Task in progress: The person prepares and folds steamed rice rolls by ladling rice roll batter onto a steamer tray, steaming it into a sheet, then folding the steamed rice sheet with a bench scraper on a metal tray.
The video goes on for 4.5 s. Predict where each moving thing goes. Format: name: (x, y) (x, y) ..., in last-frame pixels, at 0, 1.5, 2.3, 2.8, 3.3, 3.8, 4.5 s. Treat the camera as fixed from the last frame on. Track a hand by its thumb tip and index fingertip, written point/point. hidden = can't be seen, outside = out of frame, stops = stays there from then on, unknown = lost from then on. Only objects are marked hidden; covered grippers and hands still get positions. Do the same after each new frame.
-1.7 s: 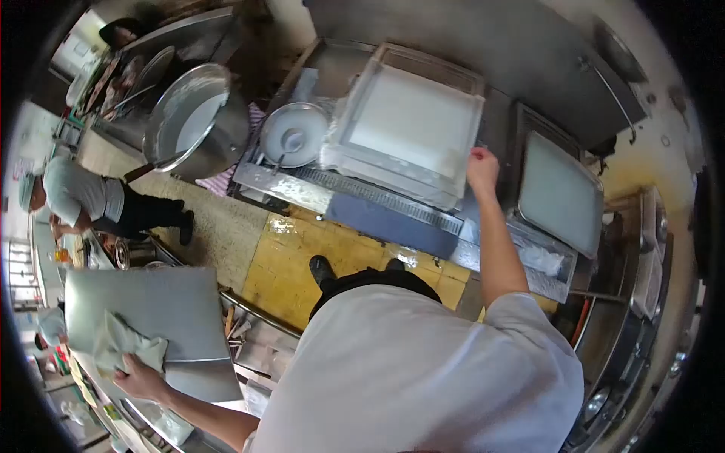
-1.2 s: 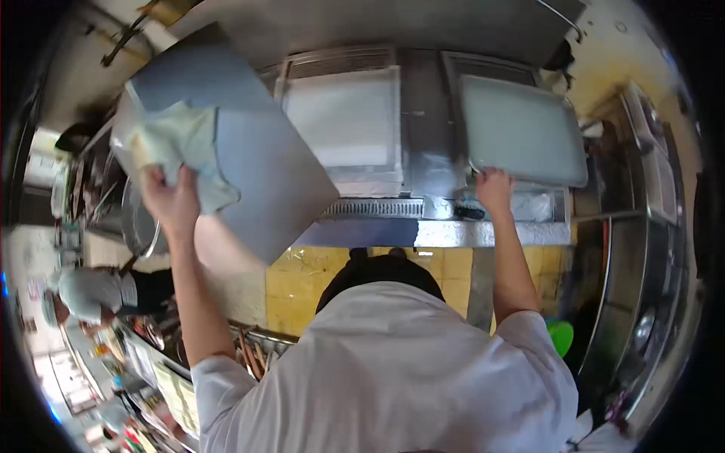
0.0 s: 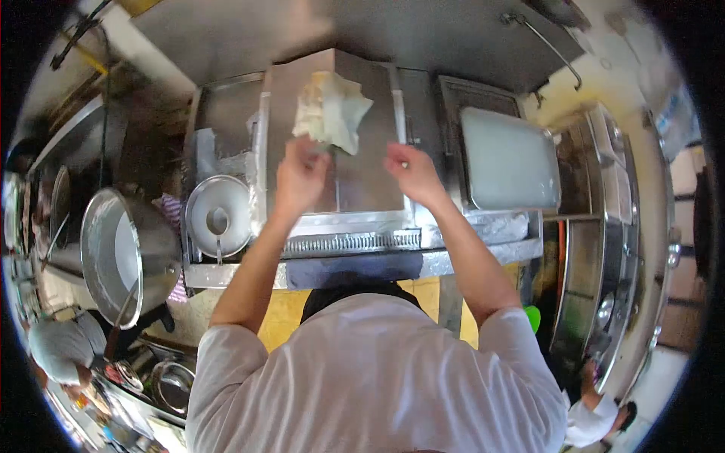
white steaming cloth: outside outside outside outside outside outside (371, 436)
left hand: (325, 156)/(310, 138) (417, 264)/(410, 254) (342, 403)/(341, 380) (390, 439)/(391, 446) outside (377, 437)/(380, 431) (366, 441)/(362, 437)
right hand: (386, 163)/(391, 148) (484, 172)/(491, 180) (333, 363)/(313, 354) (355, 432)/(347, 429) outside (299, 425)/(299, 423) (387, 356)/(382, 354)

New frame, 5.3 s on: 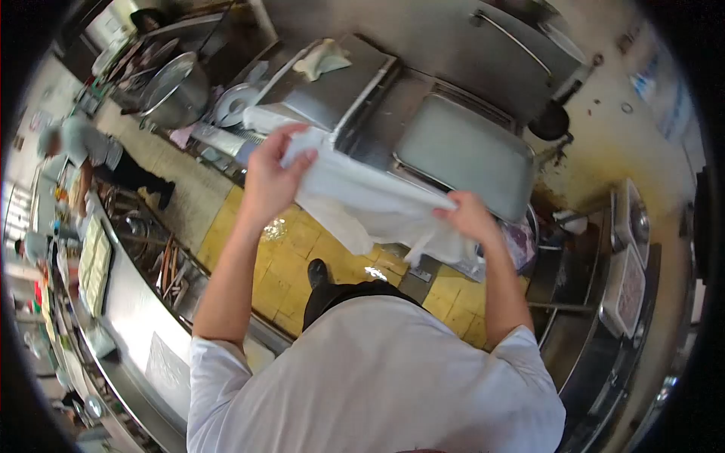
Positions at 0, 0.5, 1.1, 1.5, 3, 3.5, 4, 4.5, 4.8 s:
white steaming cloth: (368, 204) (473, 127) (466, 153) (467, 159) (464, 125) (466, 128) (466, 132) (466, 137) (462, 128)
left hand: (308, 156)/(302, 132) (412, 78)/(413, 69) (419, 161)/(420, 160) (422, 157)/(420, 157) (473, 50)/(474, 51) (480, 53)/(481, 51) (476, 62)/(481, 60) stops
right hand: (436, 215)/(445, 208) (549, 179)/(550, 169) (473, 190)/(473, 179) (479, 190)/(478, 186) (500, 166)/(495, 160) (505, 168)/(500, 165) (507, 165)/(500, 155) (507, 153)/(502, 148) (496, 157)/(491, 151)

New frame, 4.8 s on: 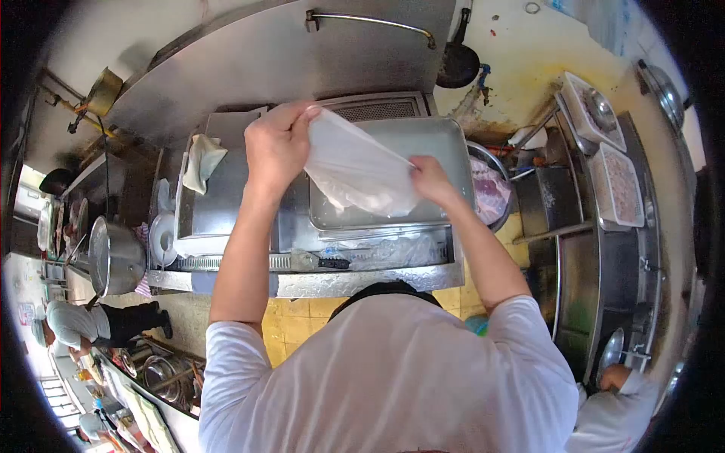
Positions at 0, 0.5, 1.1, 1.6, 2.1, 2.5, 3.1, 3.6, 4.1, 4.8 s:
white steaming cloth: (358, 168) (345, 166) (356, 204) (375, 198) (370, 179) (349, 180) (370, 194) (372, 201) (358, 173) (388, 193)
left hand: (321, 116)/(324, 112) (282, 107)/(290, 103) (314, 164)/(306, 167) (365, 142)/(370, 139) (342, 126)/(349, 120) (278, 144)/(283, 137) (342, 155)/(350, 148) (346, 205)/(342, 204) (317, 121)/(320, 116) (327, 169)/(316, 163)
right hand: (411, 172)/(404, 167) (404, 193)/(401, 185) (410, 196)/(406, 189) (369, 153)/(358, 147) (389, 151)/(378, 135) (422, 172)/(417, 164) (370, 168)/(359, 153) (420, 200)/(419, 199) (400, 173)/(397, 175) (449, 160)/(442, 158)

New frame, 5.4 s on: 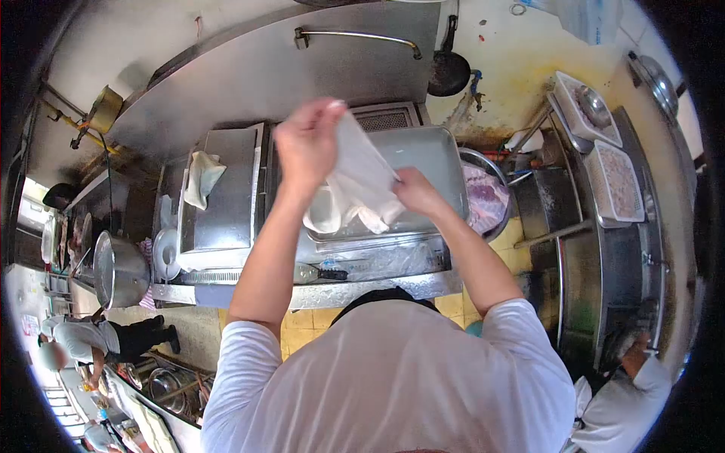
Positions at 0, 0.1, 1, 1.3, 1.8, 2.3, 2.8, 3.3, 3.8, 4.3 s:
white steaming cloth: (357, 181) (352, 185) (373, 210) (369, 205) (373, 208) (364, 216) (368, 214) (353, 196) (362, 208) (355, 183)
left hand: (338, 107)/(335, 104) (302, 124)/(298, 125) (355, 225)/(342, 222) (365, 157)/(363, 153) (360, 161)/(360, 158) (361, 172)/(362, 166) (346, 225)/(338, 223) (320, 148)/(318, 147) (346, 192)/(332, 181) (350, 121)/(344, 116)
right hand: (395, 185)/(390, 185) (420, 196)/(414, 191) (420, 210)/(423, 209) (367, 169)/(359, 168) (366, 172)/(357, 166) (357, 185)/(347, 176) (412, 211)/(413, 207) (386, 199)/(381, 196) (394, 180)/(395, 179) (375, 171)/(367, 169)

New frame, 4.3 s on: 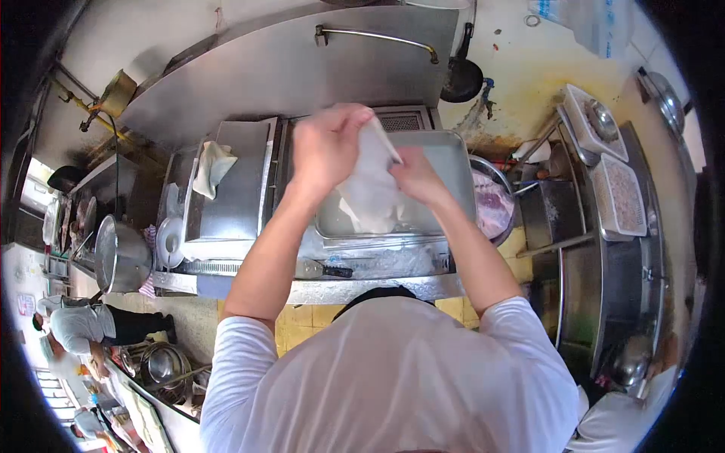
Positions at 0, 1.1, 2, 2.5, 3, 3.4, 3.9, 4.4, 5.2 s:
white steaming cloth: (370, 179) (375, 186) (365, 185) (362, 194) (359, 195) (346, 190) (409, 200) (371, 165) (385, 175)
left hand: (371, 117)/(364, 112) (330, 144)/(330, 137) (308, 142)/(309, 142) (298, 159)/(299, 157) (288, 156)/(287, 155) (269, 145)/(272, 143) (386, 198)/(386, 206) (240, 163)/(234, 165) (344, 201)/(342, 196)
right hand: (389, 169)/(381, 167) (417, 183)/(414, 181) (417, 188)/(411, 184) (430, 189)/(425, 185) (436, 190)/(431, 182) (426, 194)/(425, 189) (425, 154)/(426, 155) (582, 119)/(576, 120) (437, 196)/(435, 191)

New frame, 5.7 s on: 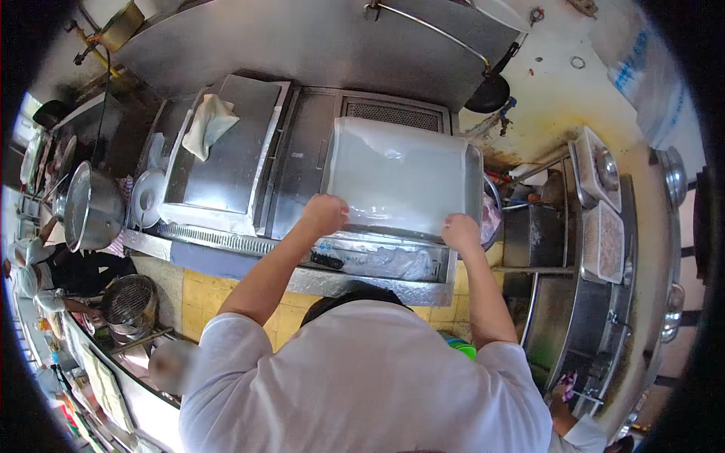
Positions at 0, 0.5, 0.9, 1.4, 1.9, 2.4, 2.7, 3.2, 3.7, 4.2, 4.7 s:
left hand: (344, 218)/(343, 216) (355, 207)/(354, 202) (346, 125)/(344, 124) (355, 115)/(348, 117) (361, 115)/(352, 116) (358, 114)/(347, 117) (357, 114)/(347, 117) (352, 115)/(347, 115) (340, 123)/(340, 115) (350, 111)/(352, 110) (349, 114)/(346, 109)
right hand: (448, 225)/(450, 225) (456, 227)/(460, 218) (476, 256)/(470, 242) (604, 387)/(589, 396) (607, 396)/(589, 408) (606, 398)/(584, 414) (603, 402)/(584, 417) (608, 371)/(587, 373) (446, 199)/(447, 194) (361, 113)/(360, 113) (414, 106)/(417, 102)

